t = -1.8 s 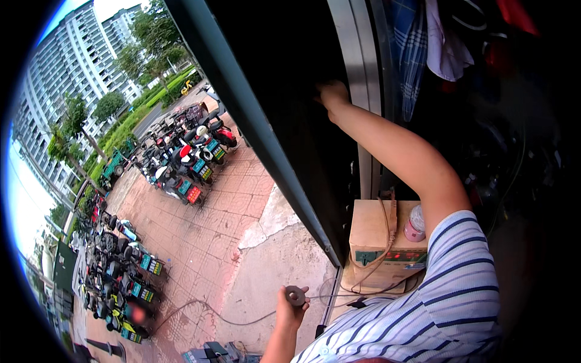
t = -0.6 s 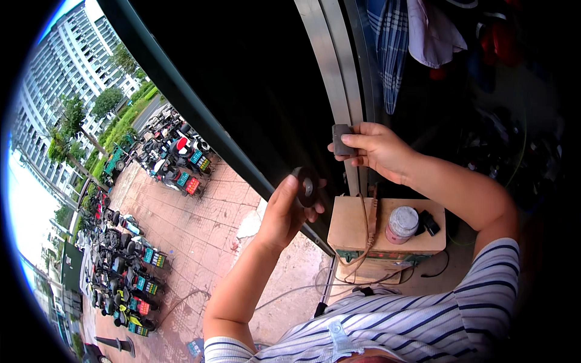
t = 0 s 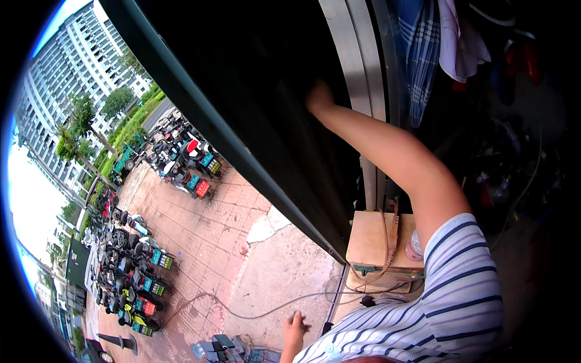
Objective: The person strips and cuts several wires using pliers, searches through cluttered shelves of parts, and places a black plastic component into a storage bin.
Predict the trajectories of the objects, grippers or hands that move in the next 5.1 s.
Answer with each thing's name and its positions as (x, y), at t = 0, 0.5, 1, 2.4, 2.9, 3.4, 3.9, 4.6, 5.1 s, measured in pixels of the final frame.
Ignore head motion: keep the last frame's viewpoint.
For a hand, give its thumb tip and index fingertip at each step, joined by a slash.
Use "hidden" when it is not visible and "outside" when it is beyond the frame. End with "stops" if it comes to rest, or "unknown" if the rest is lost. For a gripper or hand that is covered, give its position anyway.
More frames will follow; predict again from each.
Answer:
left hand: (300, 314)/(303, 316) (300, 334)/(303, 336) (312, 361)/(317, 362) outside (500, 314)/(501, 312) (513, 299)/(513, 299) unknown
right hand: (304, 85)/(309, 78) (291, 77)/(292, 70) (298, 95)/(298, 85) outside outside outside unknown

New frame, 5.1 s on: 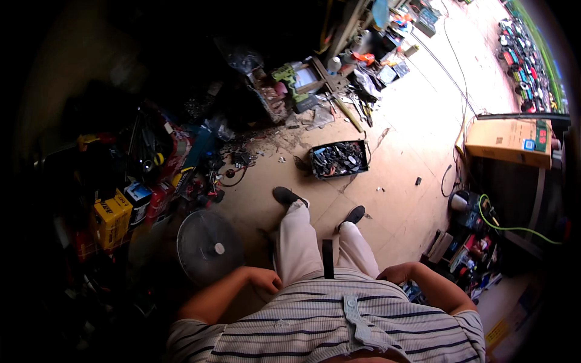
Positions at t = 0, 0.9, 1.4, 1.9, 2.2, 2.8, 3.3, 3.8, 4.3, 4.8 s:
dark ring magnet: hidden (344, 224) (350, 213) (355, 207) (353, 207) (361, 197) (346, 208) (351, 205) (350, 206) (355, 208)
black rolling stool: (289, 252) (295, 255) (319, 246) (322, 242) stops
bunch of silver and black keys: hidden hidden hidden hidden hidden (338, 176) (335, 203) (332, 203) (334, 208) (330, 202)
left hand: (278, 295)/(281, 293) (298, 255)/(302, 249) (319, 245)/(320, 239) (329, 162)/(330, 156) (330, 165)/(330, 159) (335, 174)/(335, 172) (331, 204)/(331, 201) (329, 205)/(328, 201) (332, 208)/(331, 205) (327, 201)/(326, 198)
right hand: (379, 290)/(375, 288) (341, 226)/(342, 224) (348, 216)/(350, 209) (352, 212)/(352, 205) (354, 205)/(351, 196) (363, 197)/(361, 192) (347, 207)/(344, 202) (351, 205)/(349, 200) (349, 206)/(348, 202) (356, 206)/(354, 202)

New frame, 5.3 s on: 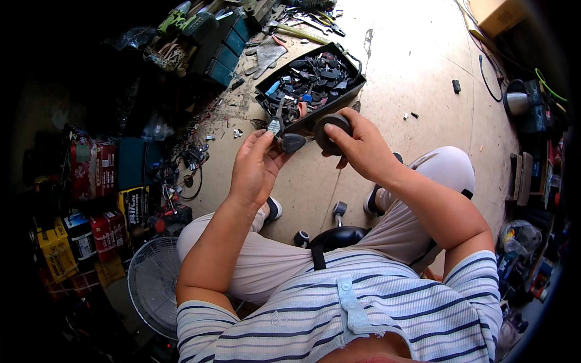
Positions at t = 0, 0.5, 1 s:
left hand: (268, 133)/(273, 131) (269, 134)/(276, 131) (286, 140)/(286, 130)

